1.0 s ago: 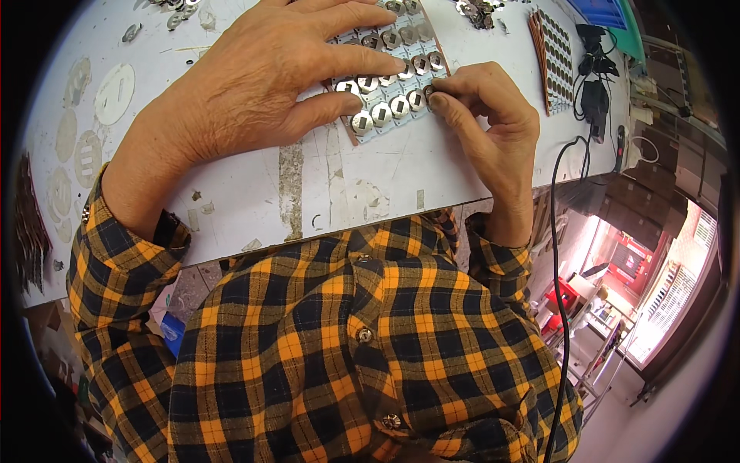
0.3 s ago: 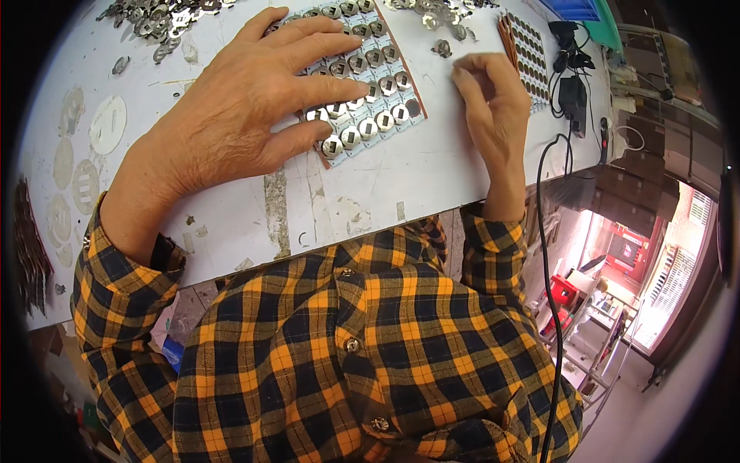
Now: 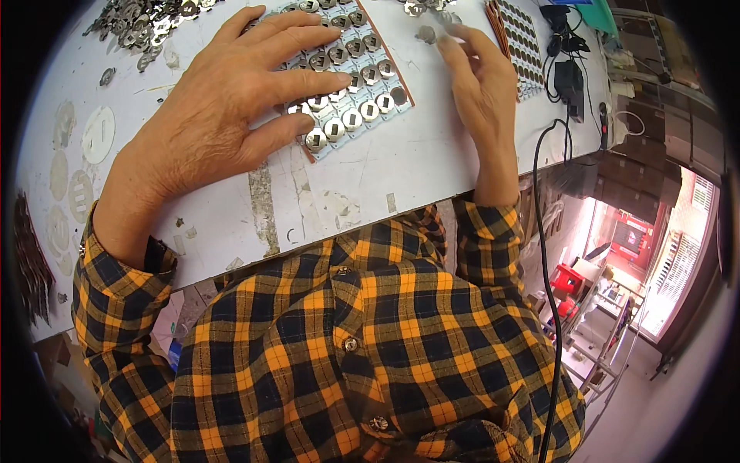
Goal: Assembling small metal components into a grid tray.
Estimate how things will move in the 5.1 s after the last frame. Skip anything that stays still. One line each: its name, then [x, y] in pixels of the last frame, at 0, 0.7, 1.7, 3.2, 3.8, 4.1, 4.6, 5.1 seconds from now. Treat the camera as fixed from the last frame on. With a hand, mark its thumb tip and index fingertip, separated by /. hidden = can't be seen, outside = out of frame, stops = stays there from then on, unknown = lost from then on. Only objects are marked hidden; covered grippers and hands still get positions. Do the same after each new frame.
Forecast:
grid tray filled with metal discs: [338, 69] [338, 69] [338, 69] [338, 69] [338, 69] [338, 69] [325, 73] [237, 105]
empty grid tray with dark circles: [519, 44] [519, 44] [519, 44] [519, 44] [516, 38] [513, 37] [519, 41] [408, 119]
shiny metal disc: hidden [472, 58] [403, 94] [393, 102] [387, 130] [387, 130] [379, 119] [278, 162]
right hand: [440, 43]/[442, 34] [476, 57]/[475, 52] [419, 90]/[416, 76] [413, 99]/[407, 78] [501, 49]/[529, 44] [508, 50]/[525, 49] [495, 61]/[543, 43] [412, 198]/[451, 106]

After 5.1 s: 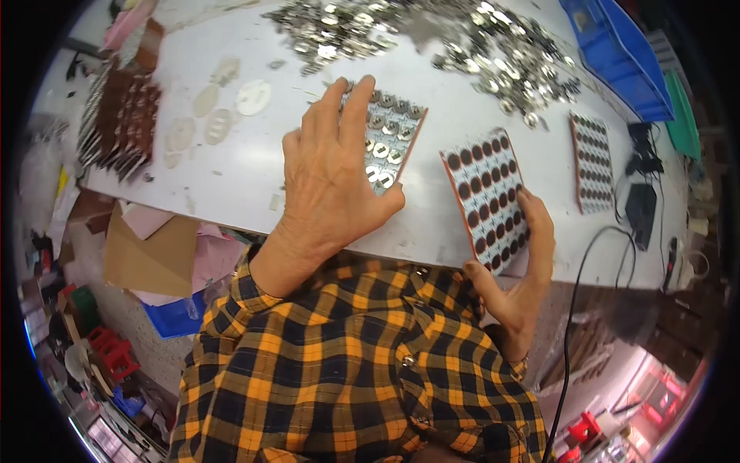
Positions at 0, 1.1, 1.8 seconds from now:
grid tray filled with metal discs: [372, 137] [108, 81] hidden
empty grid tray with dark circles: [489, 201] [459, 168] [451, 174]
left hand: [387, 182]/[365, 82] [113, 95]/[85, 87] [133, 22]/[125, 9]
right hand: [469, 265]/[522, 199] [436, 224]/[478, 169] [530, 166]/[542, 143]

